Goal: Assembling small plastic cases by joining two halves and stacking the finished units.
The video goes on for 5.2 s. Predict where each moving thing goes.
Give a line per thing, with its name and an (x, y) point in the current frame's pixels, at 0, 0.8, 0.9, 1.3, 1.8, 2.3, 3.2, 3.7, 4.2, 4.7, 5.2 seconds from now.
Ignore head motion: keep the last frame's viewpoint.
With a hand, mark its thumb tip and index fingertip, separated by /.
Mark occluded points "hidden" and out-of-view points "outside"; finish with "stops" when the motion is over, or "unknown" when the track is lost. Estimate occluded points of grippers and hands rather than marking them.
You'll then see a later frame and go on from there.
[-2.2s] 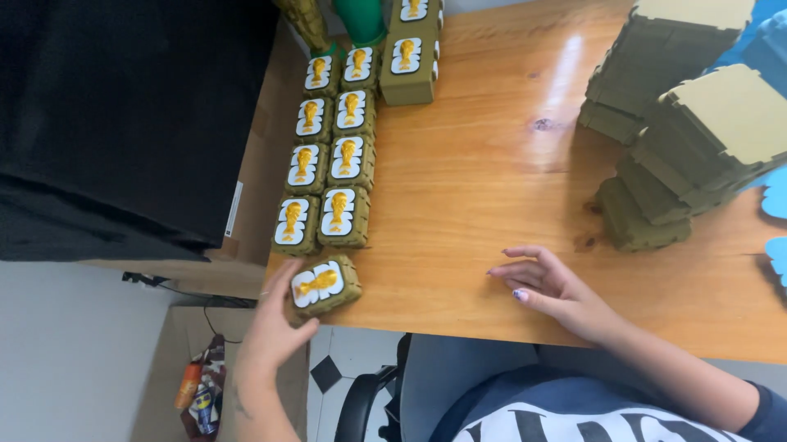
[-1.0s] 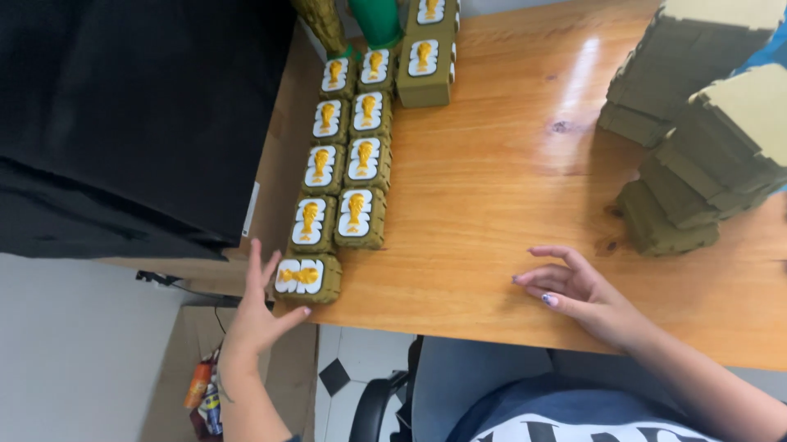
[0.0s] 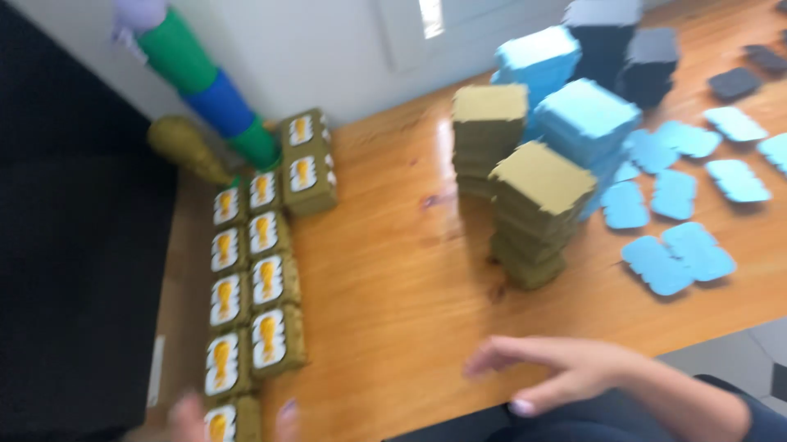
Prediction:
stack of olive cases: (536, 215) (547, 214) (537, 212) (485, 203) (460, 155) (451, 115) (443, 81) stops
stack of olive cases: (487, 135) (487, 135) (487, 135) (500, 135) (483, 107) (460, 71) (463, 45) stops
light blue plastic case: (585, 120) (585, 120) (585, 120) (585, 120) (585, 120) (585, 120) (585, 120) (598, 125) (522, 181) (510, 210) (604, 290)
light blue plastic case: (593, 160) (593, 160) (593, 160) (593, 160) (593, 160) (593, 160) (593, 160) (597, 163) (536, 217) (532, 244) hidden
light blue plastic case: hidden (602, 177) (602, 177) (602, 177) (602, 177) (602, 177) (602, 177) (593, 186) (532, 241) (514, 269) (498, 230)
light blue plastic case: hidden (595, 197) (595, 197) (595, 197) (595, 197) (595, 197) (595, 197) (591, 204) (534, 257) (520, 282) (501, 267)
right hand: (515, 398)/(478, 365) (552, 268)/(572, 211) (539, 267)/(557, 211) (527, 206)/(540, 183) (508, 160)/(495, 153) (504, 116)/(477, 122) (659, 161)/(622, 158) outside (662, 241)/(646, 181) (538, 266)/(507, 158) (614, 354)/(594, 231)

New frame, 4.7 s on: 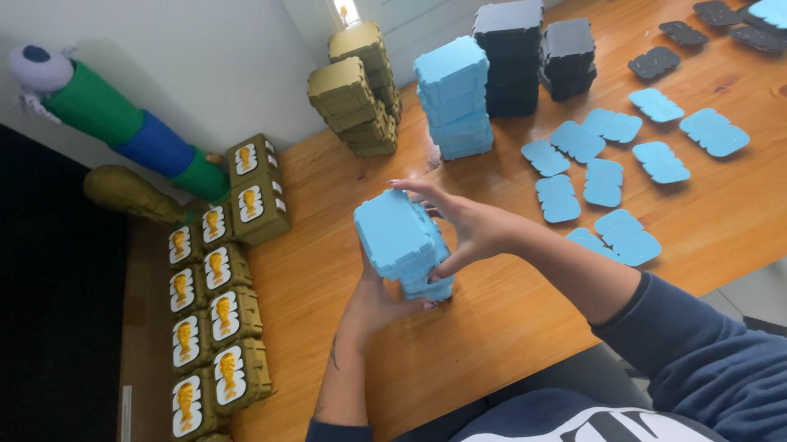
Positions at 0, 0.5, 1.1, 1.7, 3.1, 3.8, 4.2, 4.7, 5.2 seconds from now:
light blue plastic case: (397, 233) (471, 310) (470, 321) (473, 321) (469, 315) (469, 315) (475, 320) (471, 320) (433, 301)
light blue plastic case: (414, 268) hidden hidden hidden hidden hidden hidden hidden (477, 330)
light blue plastic case: (424, 284) (406, 242) stops
light blue plastic case: (432, 296) (414, 279) stops
blue-backed trophy emblem plate: (589, 244) (589, 244) (577, 239) (542, 292) (461, 312) (462, 312) (467, 317) (481, 323) (443, 303)
left hand: (432, 305)/(388, 234) (504, 357)/(452, 291) (496, 374)/(452, 312) (523, 379)/(462, 284) (475, 361)/(443, 269) (480, 339)/(446, 269) (484, 342)/(453, 275) (427, 329)/(411, 283) (431, 321)/(397, 264)
right hand: (434, 283)/(392, 181) (504, 364)/(474, 247) (543, 281)/(566, 220) (588, 274)/(512, 279) (491, 372)/(471, 274) (492, 372)/(472, 272) (496, 376)/(471, 277) (498, 371)/(472, 265) (461, 304)/(437, 239)

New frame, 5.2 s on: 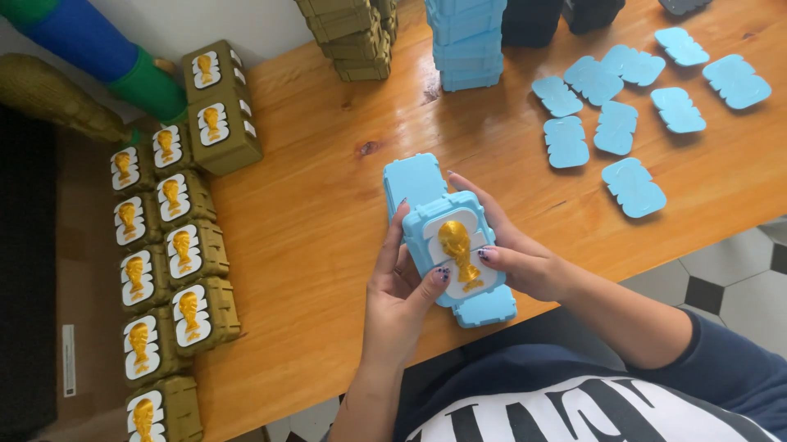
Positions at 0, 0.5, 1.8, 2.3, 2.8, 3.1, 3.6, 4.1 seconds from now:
light blue plastic case: (454, 249) (427, 237) (250, 188) (250, 188) (226, 187) (232, 178) stops
light blue plastic case: (484, 307) (484, 307) (484, 307) (484, 307) (484, 307) (484, 307) (479, 271) (477, 238)
blue-backed trophy emblem plate: (459, 253) (430, 234) hidden (244, 188) (211, 181) (221, 172) stops
blue-backed trophy emblem plate: (633, 187) (633, 187) (633, 187) (633, 187) (633, 187) (633, 187) (623, 170) (542, 273)
left hand: (447, 272)/(407, 207) (471, 297)/(370, 227) (258, 149)/(235, 113) (243, 148)/(221, 124) (245, 211)/(229, 175) (393, 291)/(378, 254) (487, 328)/(477, 278) (556, 316)/(527, 223)
right hand: (491, 253)/(453, 181) (460, 239)/(433, 176) unknown

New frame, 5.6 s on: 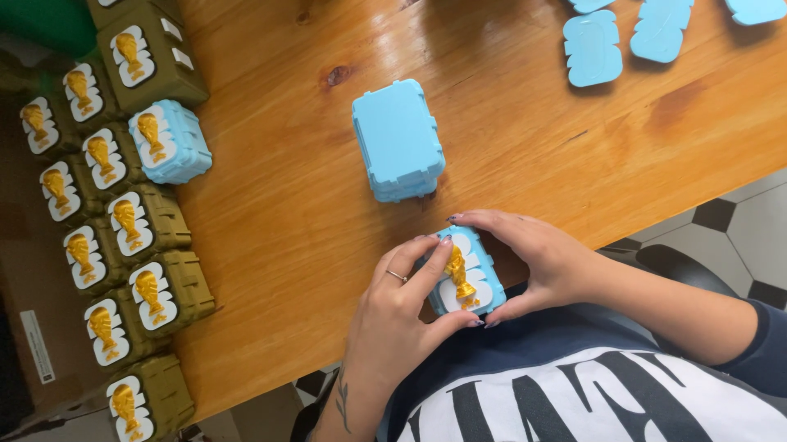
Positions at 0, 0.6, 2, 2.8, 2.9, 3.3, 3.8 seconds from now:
light blue plastic case: (469, 274) (465, 275) (462, 265) (457, 261) stops
left hand: (476, 322)/(448, 243) (478, 305)/(455, 247) (446, 273)/(418, 214) (427, 257)/(423, 214) (428, 254)/(423, 217) (429, 254)/(422, 221) (445, 264)/(421, 213)
right hand: (490, 323)/(459, 216) (489, 324)/(457, 218) (490, 266)/(457, 207) (499, 284)/(454, 204) (500, 291)/(455, 202) (497, 293)/(451, 207) (490, 276)/(449, 205)

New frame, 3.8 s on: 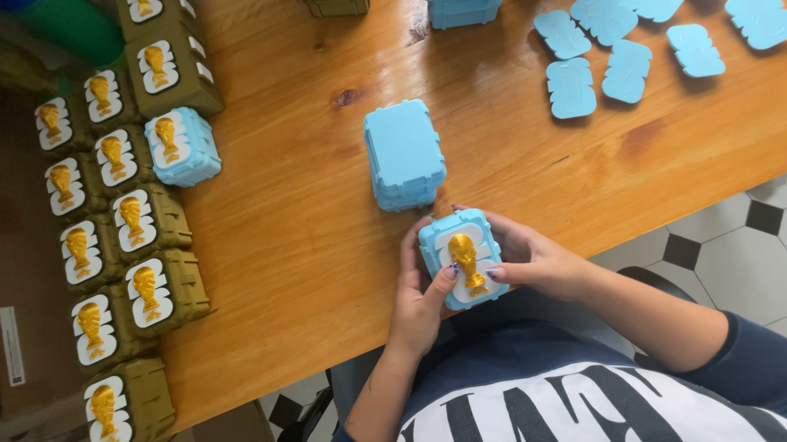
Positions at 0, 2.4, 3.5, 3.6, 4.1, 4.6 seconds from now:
light blue plastic case: (464, 259) hidden (222, 232) stops
light blue plastic case: (405, 146) (405, 146) (405, 146) (405, 146) (418, 191) (385, 192)
blue-backed trophy emblem plate: (467, 264) hidden (207, 230) stops
blue-backed trophy emblem plate: (571, 88) (571, 88) (571, 88) (571, 88) (579, 118) (634, 198)
left hand: (451, 268)/(428, 220) outside/(172, 441) (395, 248)/(355, 162) (416, 224)/(388, 131) (410, 184)/(409, 151) (376, 193)/(336, 145)

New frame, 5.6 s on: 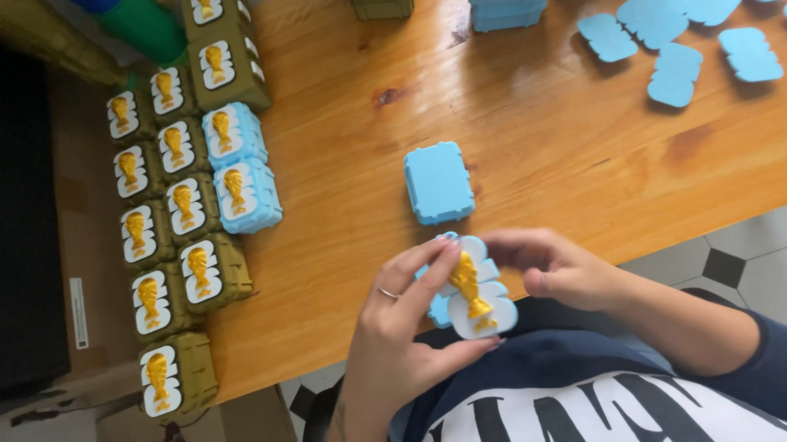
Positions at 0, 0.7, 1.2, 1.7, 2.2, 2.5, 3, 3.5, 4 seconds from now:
light blue plastic case: (443, 289) (451, 280) (450, 278) (452, 278) (457, 279) (474, 282) (497, 237) (521, 236) (524, 264)
blue-backed trophy emblem plate: (475, 289) (448, 284) (447, 280) (448, 282) (449, 278) (477, 283) (499, 245) (547, 257) hidden
left hand: (492, 344)/(455, 249) (466, 324)/(438, 253) (468, 328)/(435, 248) (464, 310)/(441, 255) (467, 304)/(438, 251) (415, 293)/(398, 231) (487, 254)/(452, 191) (510, 292)/(473, 220) (512, 301)/(488, 233)
right hand: (537, 280)/(474, 245) (486, 320)/(455, 229) (486, 318)/(455, 228) (486, 317)/(454, 230) (486, 316)/(454, 227) (509, 317)/(486, 221) (524, 248)/(491, 193) (591, 215)/(522, 180) (528, 299)/(494, 237)

